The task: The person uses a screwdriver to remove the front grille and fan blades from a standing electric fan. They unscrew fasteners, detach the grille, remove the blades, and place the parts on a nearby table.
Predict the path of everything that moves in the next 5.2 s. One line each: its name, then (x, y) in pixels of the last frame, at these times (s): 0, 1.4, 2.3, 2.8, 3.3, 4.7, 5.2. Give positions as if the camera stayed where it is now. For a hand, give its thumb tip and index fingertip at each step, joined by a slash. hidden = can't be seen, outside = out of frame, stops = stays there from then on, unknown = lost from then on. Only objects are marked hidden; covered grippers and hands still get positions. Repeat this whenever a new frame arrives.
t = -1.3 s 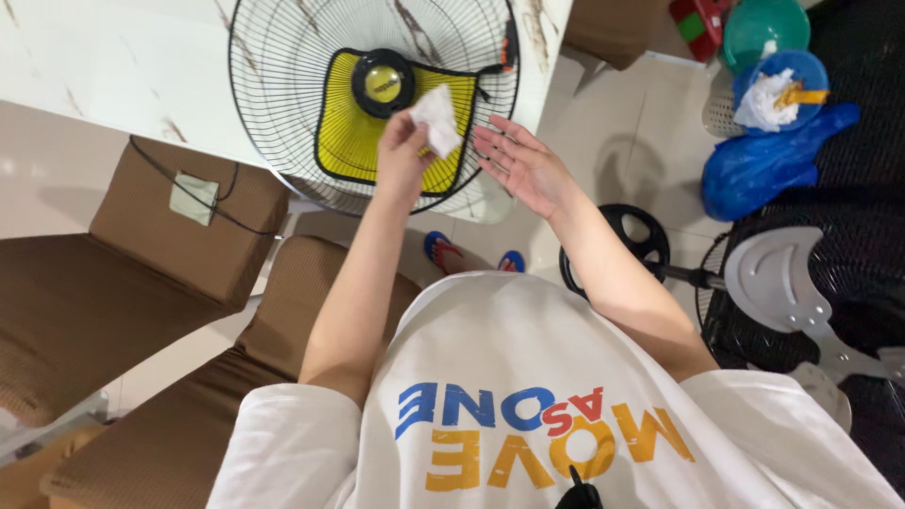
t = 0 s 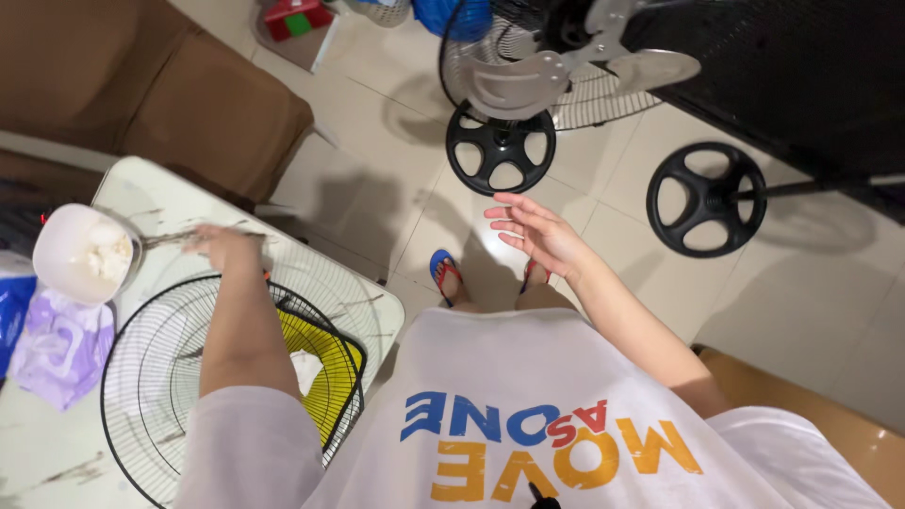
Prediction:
black and orange screwdriver: hidden (794, 84) (628, 182) (664, 119) (516, 43) hidden (522, 80)
black standing fan with silver blades: (591, 45) (591, 45) (449, 107) (444, 109) (440, 111) (432, 114) (439, 107)
left hand: (265, 250)/(195, 227) (374, 133)/(326, 111) unknown
right hand: (519, 211)/(498, 200) (727, 87)/(759, 63) (618, 141)/(643, 153) (623, 111)/(639, 96) (502, 46)/(496, 33) (454, 83)/(449, 84) (506, 97)/(491, 62)

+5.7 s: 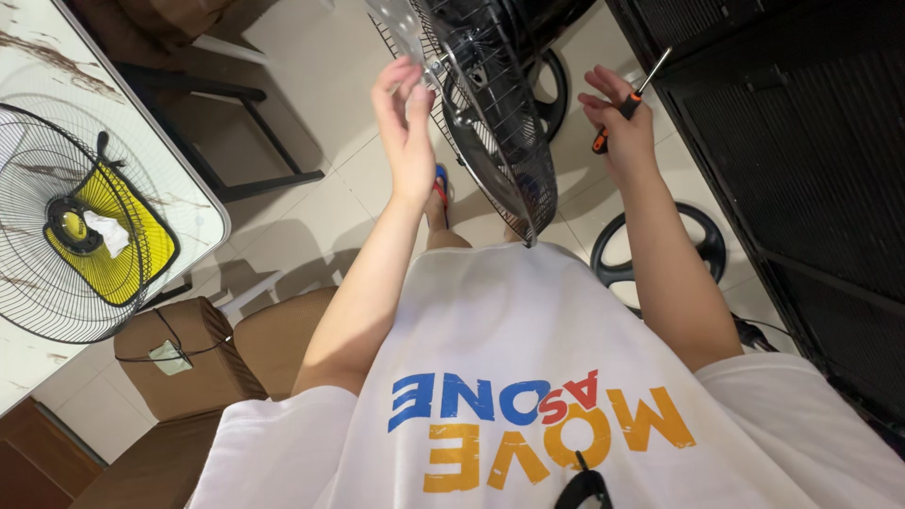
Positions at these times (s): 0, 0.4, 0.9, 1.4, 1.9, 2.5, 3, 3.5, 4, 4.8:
black and orange screwdriver: (628, 106) (689, 158) (542, 168) (559, 135) (565, 125) (558, 120) (558, 128) (557, 123) (559, 124) (546, 126)
black standing fan with silver blades: (467, 71) (479, 69) (517, 69) (533, 69) (537, 65) (535, 68) (531, 72) (527, 67) (527, 66) (518, 66)
left hand: (417, 89)/(416, 63) (447, 70)/(420, 31) (502, 70)/(476, 42) (514, 91)/(502, 63) (517, 87)/(494, 65) (517, 89)/(490, 63) (516, 94)/(489, 65) (512, 88)/(486, 59) (510, 87)/(484, 59) (508, 90)/(481, 68)
right hand: (596, 112)/(598, 68) (684, 193)/(679, 142) (547, 219)/(550, 172) (563, 161)/(576, 133) (568, 153)/(580, 127) (569, 159)/(561, 126) (556, 140)/(575, 130) (568, 153)/(561, 129) (559, 135)/(575, 120) (554, 157)/(550, 127)

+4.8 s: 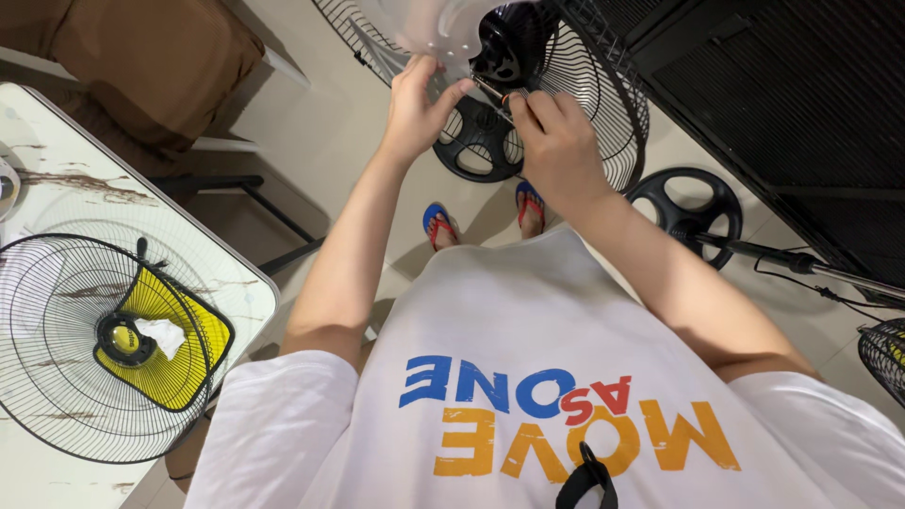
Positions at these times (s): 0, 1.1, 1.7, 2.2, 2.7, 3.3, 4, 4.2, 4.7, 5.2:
black and orange screwdriver: (509, 99) (519, 111) (523, 107) (523, 101) (517, 99) (520, 113) (514, 113) (513, 118) stops
black standing fan with silver blades: (475, 59) (479, 76) (489, 75) (485, 69) (483, 68) (478, 79) (479, 79) (476, 76) (479, 85) (477, 85)
left hand: (471, 83)/(442, 70) (471, 94)/(466, 79) (476, 96)/(460, 92) (474, 90)/(456, 85) (473, 91)/(453, 86) (469, 102)/(448, 94) (470, 105)/(445, 97) (469, 105)/(445, 98) (470, 110)/(453, 94) (473, 112)/(454, 91)
right hand: (524, 126)/(513, 98) (513, 113)/(531, 109) (538, 125)/(527, 114) (529, 118)/(541, 99) (533, 120)/(531, 100) (525, 132)/(527, 106) (519, 132)/(522, 102) (515, 137)/(520, 110) (515, 132)/(509, 113) (513, 136)/(511, 109)

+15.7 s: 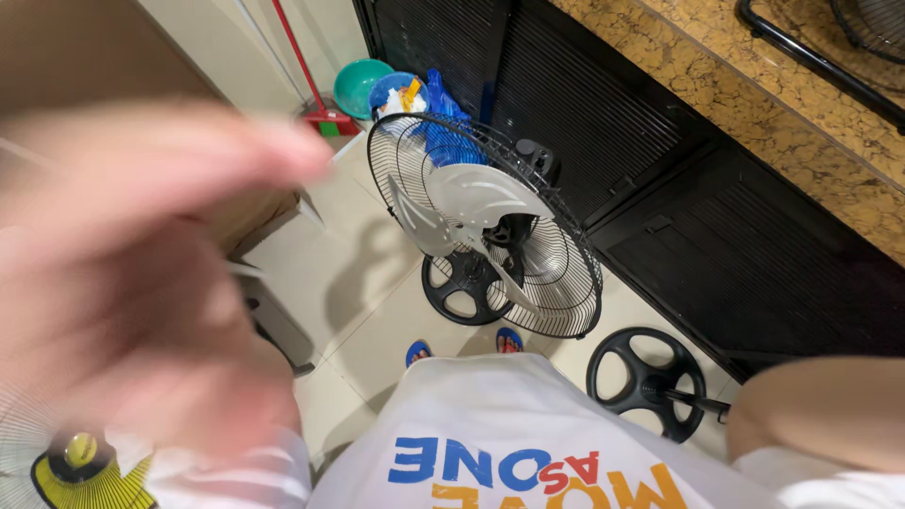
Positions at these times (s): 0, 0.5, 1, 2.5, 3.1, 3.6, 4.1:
black and orange screwdriver: hidden hidden hidden (482, 284) (493, 267) stops
black standing fan with silver blades: (484, 230) (484, 230) (484, 230) (486, 252) (479, 240) stops
left hand: (330, 288)/(327, 239) (402, 366)/(403, 320) (347, 317)/(305, 237) (449, 263)/(435, 240) (457, 251)/(438, 219) (473, 258)/(456, 229) (480, 260)/(452, 228)

